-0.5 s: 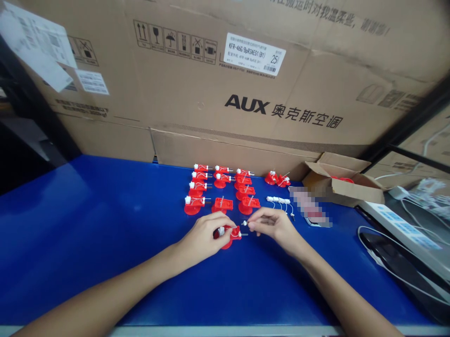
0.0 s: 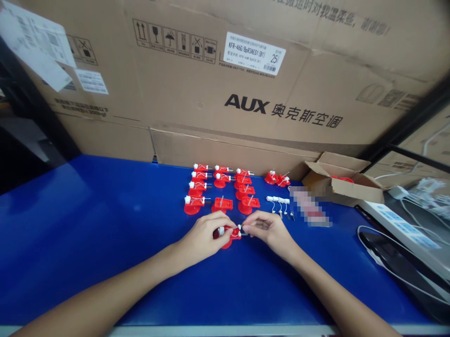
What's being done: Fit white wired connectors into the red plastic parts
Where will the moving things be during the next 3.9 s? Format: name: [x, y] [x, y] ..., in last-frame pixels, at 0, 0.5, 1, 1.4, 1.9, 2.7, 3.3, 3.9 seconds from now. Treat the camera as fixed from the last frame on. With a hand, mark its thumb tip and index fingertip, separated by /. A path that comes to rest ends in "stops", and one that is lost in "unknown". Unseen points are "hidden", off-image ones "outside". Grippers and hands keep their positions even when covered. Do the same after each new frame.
red plastic part: [229, 236] [228, 236] [227, 239] [227, 240] [227, 241] [227, 242] [226, 244] [224, 245]
small white metal-tipped pin: [239, 227] [238, 227] [237, 229] [238, 231] [238, 234] [238, 236] stops
left hand: [231, 231]/[237, 231] [234, 228]/[238, 223] [236, 227]/[237, 236] [236, 228]/[236, 237] [238, 230]/[236, 237] [238, 232]/[235, 238] [237, 234]/[235, 242] [237, 236]/[234, 244]
right hand: [244, 229]/[245, 227] [242, 230]/[242, 228] [245, 230]/[238, 229] [247, 232]/[238, 234] [246, 239]/[241, 241] [243, 238]/[241, 243] stops

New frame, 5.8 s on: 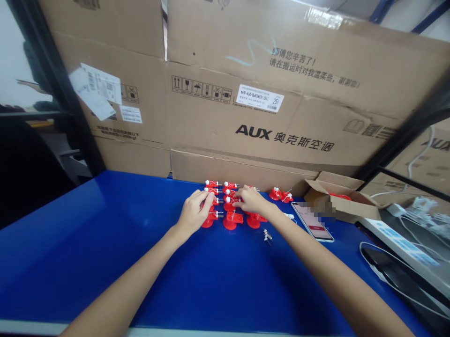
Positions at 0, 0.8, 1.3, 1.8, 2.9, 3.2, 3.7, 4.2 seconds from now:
red plastic part: [233, 220] [234, 222] [238, 242] [238, 242] [235, 235] stops
white wired connector: [276, 214] [276, 214] [276, 214] [272, 217] [258, 233] [252, 234] [248, 236] [248, 236]
left hand: [212, 195]/[216, 202] [235, 227]/[234, 226] [246, 255]/[242, 234] [243, 251]/[242, 239] [245, 245]/[241, 227] [247, 246]/[244, 230] stops
right hand: [234, 204]/[235, 202] [239, 227]/[237, 221] [275, 208]/[273, 211] [271, 219]/[271, 216] [261, 240]/[259, 229] [256, 243]/[251, 234] [253, 245]/[248, 237] [253, 245]/[249, 237]

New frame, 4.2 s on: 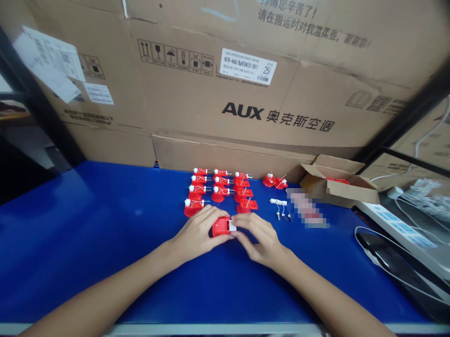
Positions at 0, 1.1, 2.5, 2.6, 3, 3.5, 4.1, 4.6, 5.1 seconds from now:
red plastic part: [221, 226] [222, 227] [223, 256] [222, 255] [223, 256] [226, 245] [226, 229] [226, 230] [222, 232]
white wired connector: [232, 225] [231, 225] [235, 252] [233, 251] [233, 249] [228, 240] [219, 226] [219, 226] [231, 227]
left hand: [231, 235]/[229, 220] [231, 236]/[228, 220] [237, 264]/[235, 242] [237, 265]/[235, 242] [238, 267]/[235, 243] [235, 251]/[237, 238] [227, 238]/[227, 223] [223, 240]/[225, 223] [226, 239]/[231, 222]
right hand: [238, 235]/[232, 226] [238, 233]/[233, 221] [237, 254]/[228, 233] [237, 255]/[227, 234] [236, 254]/[226, 234] [232, 234]/[226, 226] [235, 222]/[235, 226] [235, 224]/[232, 225] [236, 227]/[231, 218]

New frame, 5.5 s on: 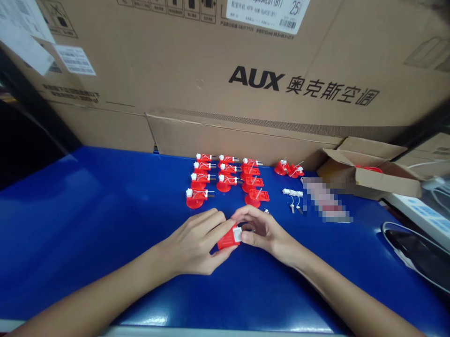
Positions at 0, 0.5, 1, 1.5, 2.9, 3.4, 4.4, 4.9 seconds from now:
red plastic part: [228, 238] [227, 228] [231, 230] [231, 228] [231, 223] [230, 222] [230, 226] [230, 227]
white wired connector: [237, 234] [238, 224] [244, 227] [277, 206] [280, 199] stops
white wired connector: [285, 191] [285, 191] [285, 191] hidden [301, 172] [246, 219] [245, 224] [244, 226]
left hand: [231, 244]/[238, 227] [229, 231]/[235, 217] [237, 240]/[242, 225] [236, 238]/[242, 223] [237, 233]/[241, 217] [235, 232]/[237, 212] [236, 237]/[239, 217] [236, 238]/[239, 218]
right hand: [240, 236]/[234, 220] [243, 236]/[239, 214] [248, 236]/[244, 224] [278, 213]/[277, 209] [299, 174]/[298, 172] [248, 229]/[245, 213] [249, 232]/[244, 219] [248, 234]/[242, 222]

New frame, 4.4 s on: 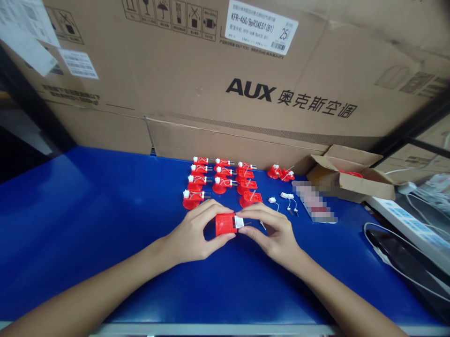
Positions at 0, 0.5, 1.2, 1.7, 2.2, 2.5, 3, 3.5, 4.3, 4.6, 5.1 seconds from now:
red plastic part: [225, 224] [225, 225] [226, 237] [224, 230] [222, 217] [227, 221] [229, 222] [228, 221] [221, 225] [222, 228] [224, 229]
white wired connector: [239, 222] [238, 224] [236, 234] [234, 226] [224, 212] [222, 219] [222, 218] [221, 218] [230, 220] [232, 224] [242, 221]
left hand: [231, 234]/[234, 215] [231, 235]/[234, 216] [231, 248]/[237, 228] [234, 238]/[240, 216] [228, 224]/[228, 209] [229, 229]/[233, 211] [231, 226]/[234, 218] [231, 228]/[231, 215] [228, 231]/[233, 215] [230, 234]/[233, 224] [231, 238]/[237, 221]
right hand: [243, 230]/[238, 217] [242, 231]/[237, 219] [239, 236]/[235, 222] [245, 215]/[235, 210] [243, 214]/[236, 210] [239, 215]/[238, 213] [240, 215]/[243, 210] [241, 225]/[243, 223] [244, 221]/[236, 211] [243, 231]/[232, 218] [249, 225]/[245, 216]

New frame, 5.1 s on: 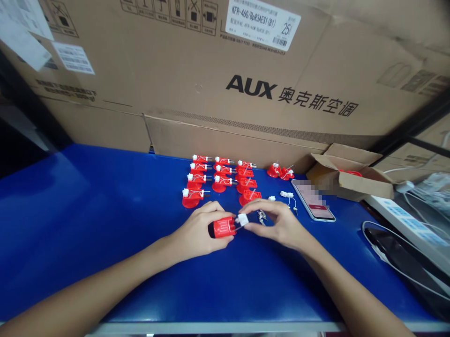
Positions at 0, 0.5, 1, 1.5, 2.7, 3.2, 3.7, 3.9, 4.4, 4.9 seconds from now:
red plastic part: [224, 227] [225, 228] [225, 224] [224, 220] [224, 233] [225, 228] [227, 217] stops
white wired connector: [243, 220] [280, 202] stops
white wired connector: [283, 194] [285, 185] [285, 179] [250, 213] [234, 231] [236, 226] [224, 212] stops
left hand: [232, 236]/[237, 220] [232, 239]/[238, 221] [232, 235]/[236, 216] [235, 231]/[231, 211] [233, 240]/[232, 224] [234, 237]/[233, 218] [228, 224]/[231, 208] [226, 222]/[228, 209] [225, 222]/[227, 213] [225, 223]/[228, 213]
right hand: [250, 224]/[245, 215] [281, 196]/[284, 198] [284, 182]/[284, 179] [251, 220]/[250, 206] [239, 236]/[239, 229] [247, 219]/[240, 205] [243, 223]/[238, 212] [243, 221]/[243, 212] [242, 220]/[243, 223] [250, 219]/[243, 228]

